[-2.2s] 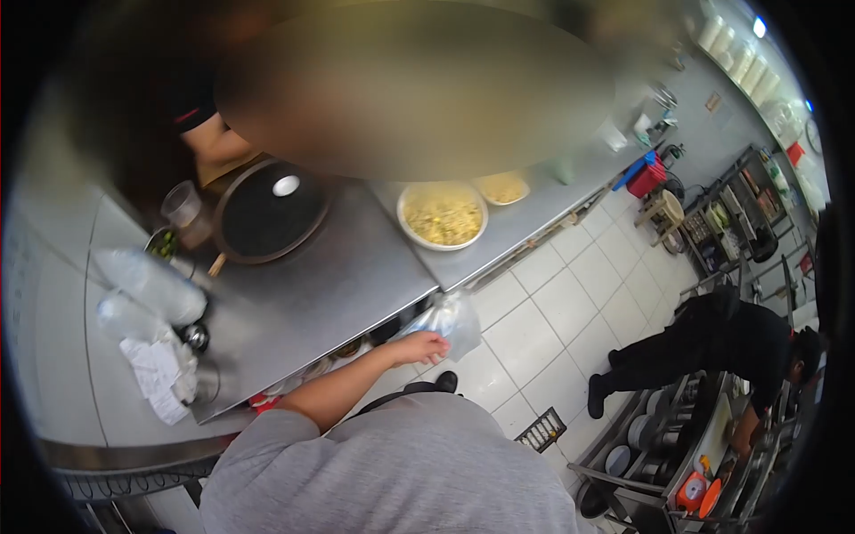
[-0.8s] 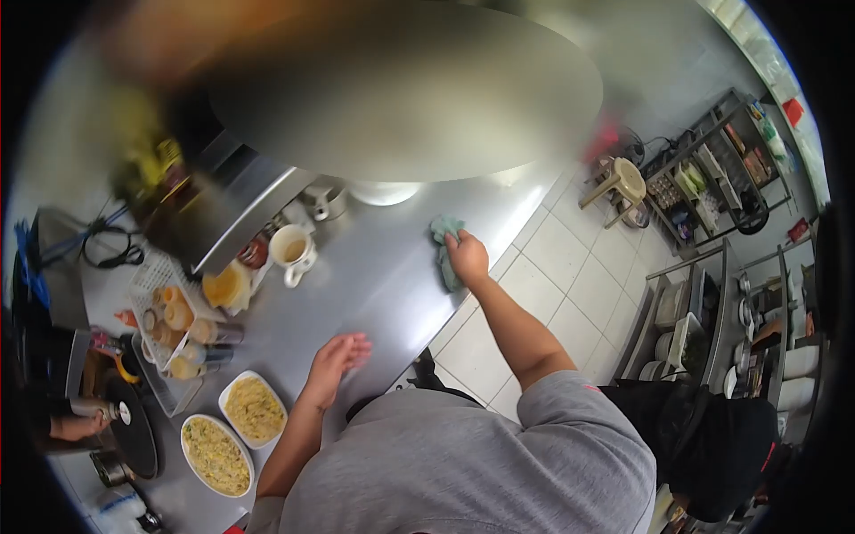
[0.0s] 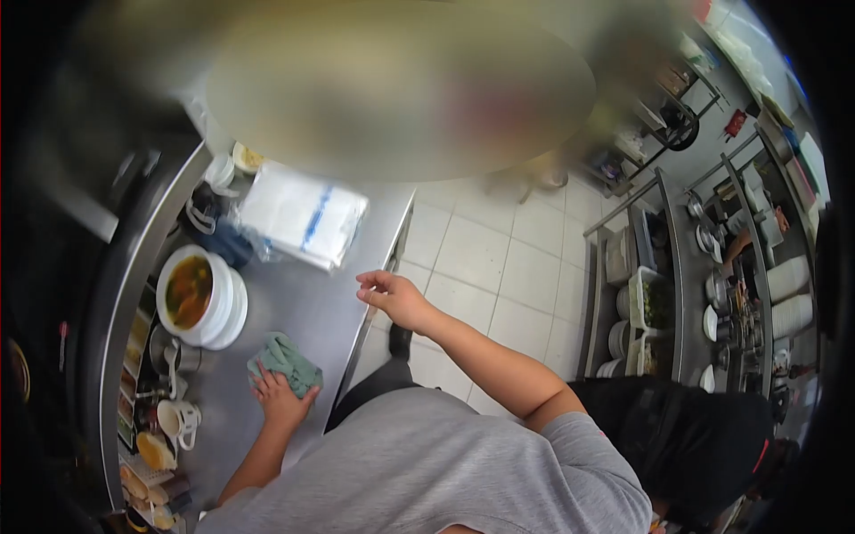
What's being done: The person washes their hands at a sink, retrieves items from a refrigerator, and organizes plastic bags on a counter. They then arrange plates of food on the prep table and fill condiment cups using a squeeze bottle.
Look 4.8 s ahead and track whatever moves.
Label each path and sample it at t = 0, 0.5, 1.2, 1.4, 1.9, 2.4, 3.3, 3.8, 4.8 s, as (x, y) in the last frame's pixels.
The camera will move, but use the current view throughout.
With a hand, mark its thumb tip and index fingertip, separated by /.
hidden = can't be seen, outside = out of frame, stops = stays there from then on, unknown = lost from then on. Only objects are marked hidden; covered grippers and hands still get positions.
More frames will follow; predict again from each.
large green cleaning cloth: (286, 364) (255, 346) stops
clear plastic storage bin: hidden hidden hidden hidden hidden (352, 429) (352, 429) (352, 429) (342, 361)
left hand: (311, 390)/(272, 367) (423, 187)/(417, 173) (431, 295)/(411, 305) (419, 363)/(410, 374) (405, 402)/(406, 405) (387, 374)/(387, 377) (297, 437)/(287, 429) (335, 451)/(331, 443) (325, 377)/(321, 366)
right hand: (359, 295)/(360, 281) (508, 218)/(504, 219) (391, 290)/(377, 298) (351, 378)/(325, 385) (329, 419)/(306, 427) (375, 337)/(371, 336) (339, 411)/(315, 413) stops

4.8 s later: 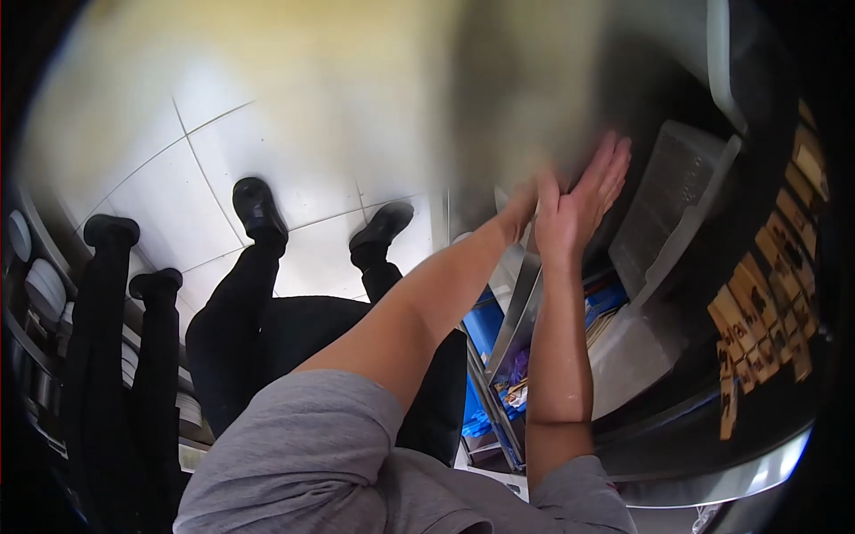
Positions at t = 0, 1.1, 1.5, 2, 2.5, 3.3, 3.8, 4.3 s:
clear plastic storage bin: (514, 214) (422, 246) (443, 256) stops
long clear pack of plastic bags: hidden hidden hidden (358, 408) outside outside stops
large white pack of plastic bags: (611, 471) (611, 471) (611, 471) (611, 471) (611, 471) (586, 510) (570, 531) outside
small white pack of plastic bags: (610, 444) (610, 444) (610, 444) (610, 444) (610, 444) (610, 444) (610, 444) (588, 451)
left hand: (542, 171)/(546, 176) (364, 196)/(383, 204) (371, 255)/(360, 225) (354, 430)/(380, 421) outside (548, 533)/(558, 522) outside outside
right hand: (544, 162)/(613, 134) (442, 200)/(460, 184) (480, 250)/(488, 244) (377, 491)/(379, 480) outside (589, 522)/outside outside (576, 497)/(597, 506)

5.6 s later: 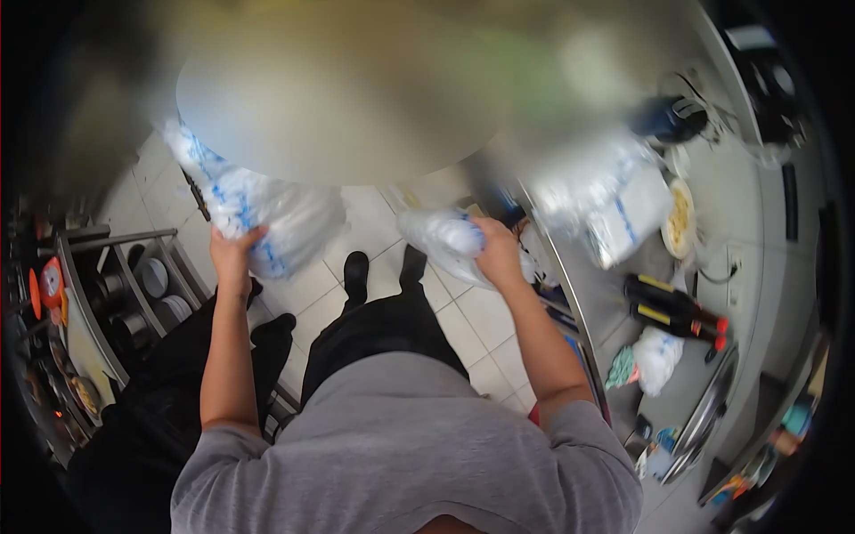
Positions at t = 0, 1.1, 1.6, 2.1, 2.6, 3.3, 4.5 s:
large white pack of plastic bags: (261, 207) (259, 223) (392, 181) (404, 185) (409, 167) stops
small white pack of plastic bags: (452, 240) (443, 183) hidden hidden hidden hidden hidden
medium white pack of plastic bags: (657, 358) (657, 358) (657, 358) (657, 358) (657, 358) (657, 358) (702, 525)
left hand: (261, 229)/(240, 210) (265, 247)/(252, 237) (377, 183)/(368, 173) (378, 161)/(373, 134) (380, 160)/(385, 125) (277, 297)/(278, 287) (574, 447)/(596, 425)
right hand: (476, 244)/(474, 221) (395, 159)/(396, 147) (369, 162)/(374, 136) (386, 174)/(390, 144) (396, 178)/(405, 146) (431, 367)/(450, 346) outside

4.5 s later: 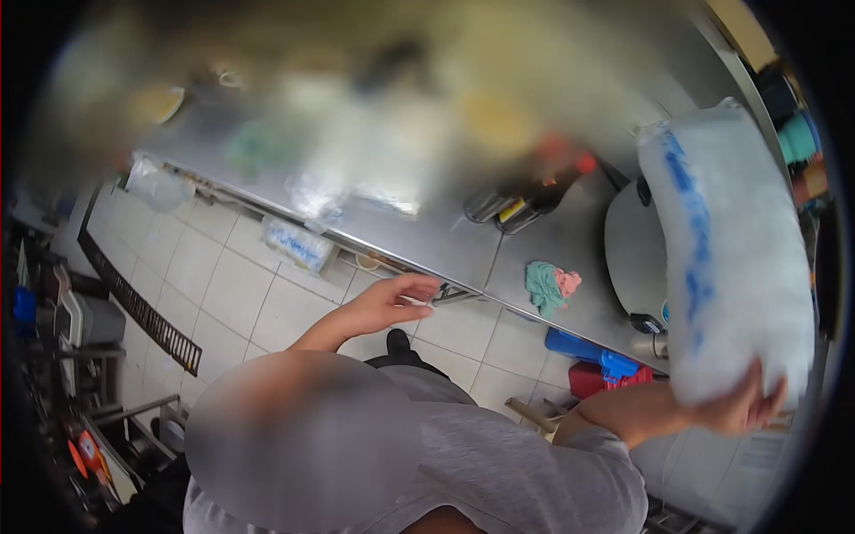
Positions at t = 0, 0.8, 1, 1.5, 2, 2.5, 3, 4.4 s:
medium white pack of plastic bags: (728, 254) (240, 327) (247, 272) (278, 245) (300, 241) (301, 250) (306, 250) hidden
left hand: (426, 313)/(439, 282) (242, 342)/(233, 334) (255, 283)/(245, 276) (262, 249)/(248, 238) (287, 245)/(282, 222) (298, 244)/(288, 227) (290, 247)/(278, 234) (281, 353)/(284, 354)
right hand: (761, 365)/(774, 370) (254, 327)/(253, 298) (243, 279)/(240, 252) (280, 254)/(276, 241) (307, 254)/(302, 234) (268, 232)/(264, 220) (283, 223)/(288, 213) (251, 230)/(245, 211)

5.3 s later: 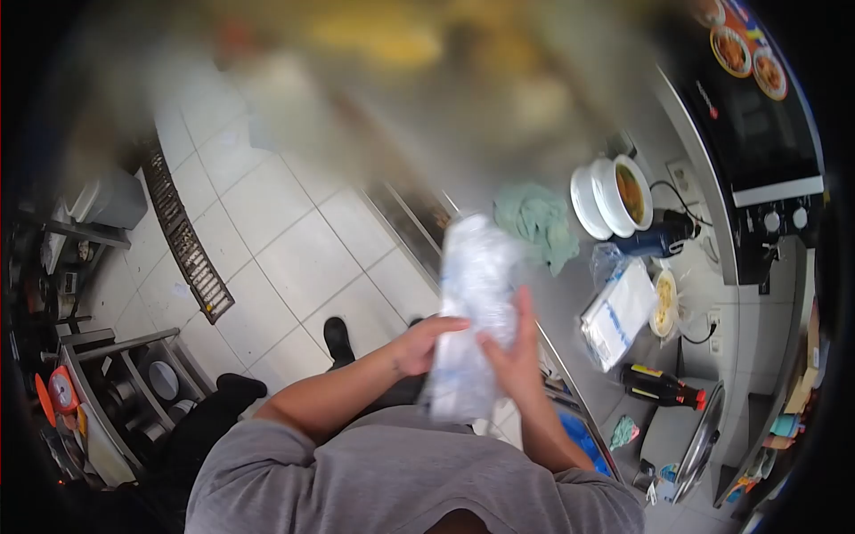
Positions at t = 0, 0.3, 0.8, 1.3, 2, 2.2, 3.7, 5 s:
long clear pack of plastic bags: (473, 314) (346, 301) (308, 319) (311, 336) (393, 220) hidden hidden hidden
bunch of green and pink rags: (624, 431) (624, 431) hidden hidden hidden hidden hidden (614, 415)
left hand: (466, 318)/(482, 320) (333, 301)/(355, 301) (305, 314)/(311, 315) (309, 332)/(309, 333) (364, 240)/(353, 235) (348, 280)/(342, 271) (292, 365)/(290, 363) (567, 391)/(570, 378)
right hand: (488, 336)/(522, 292) (334, 356)/(328, 311) (382, 244)/(381, 233) (414, 212)/(417, 209) (387, 214)/(391, 205) (399, 211)/(405, 200) (381, 228)/(381, 223) (614, 419)/(631, 418)

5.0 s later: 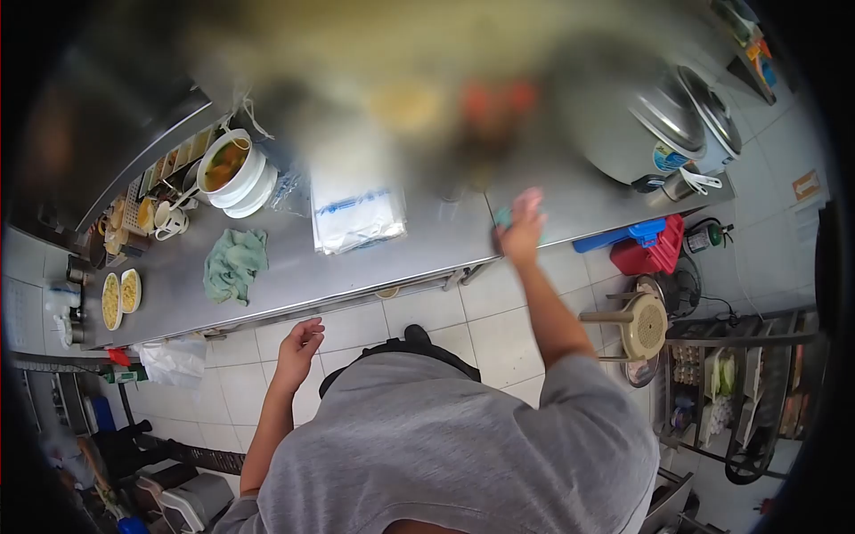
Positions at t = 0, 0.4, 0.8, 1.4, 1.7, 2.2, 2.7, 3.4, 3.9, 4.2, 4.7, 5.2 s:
bunch of green and pink rags: (516, 216) (301, 277) (266, 252) (268, 245) stops
clear plastic bag with blue print: (355, 200) (355, 200) (343, 202) (375, 184) (507, 150) (529, 158) (504, 166) (490, 140) (508, 128) (508, 128) (508, 128) hidden
clear plastic bag with blue print: hidden hidden hidden hidden (362, 176) (362, 176) (362, 176) (362, 176) (410, 180) (401, 191) (360, 174) (471, 149)
left hand: (320, 336)/(319, 321) (287, 271)/(303, 261) (266, 247)/(246, 224) (353, 188)/(384, 148) (471, 191)/(484, 164) (488, 165)/(495, 137) (423, 100)/(437, 104) (479, 171)/(459, 148) (418, 148)/(404, 126) (362, 174)/(357, 168) (312, 199)/(304, 182) (394, 153)/(389, 159)
right hand: (500, 230)/(515, 205) (341, 254)/(347, 220) (377, 170)/(378, 156) (420, 215)/(414, 209) (564, 164)/(563, 152) (588, 153)/(592, 146) (535, 89)/(527, 94) (498, 173)/(498, 144) (518, 171)/(535, 148) (426, 168)/(426, 158) (414, 194)/(418, 183) (580, 124)/(572, 126)

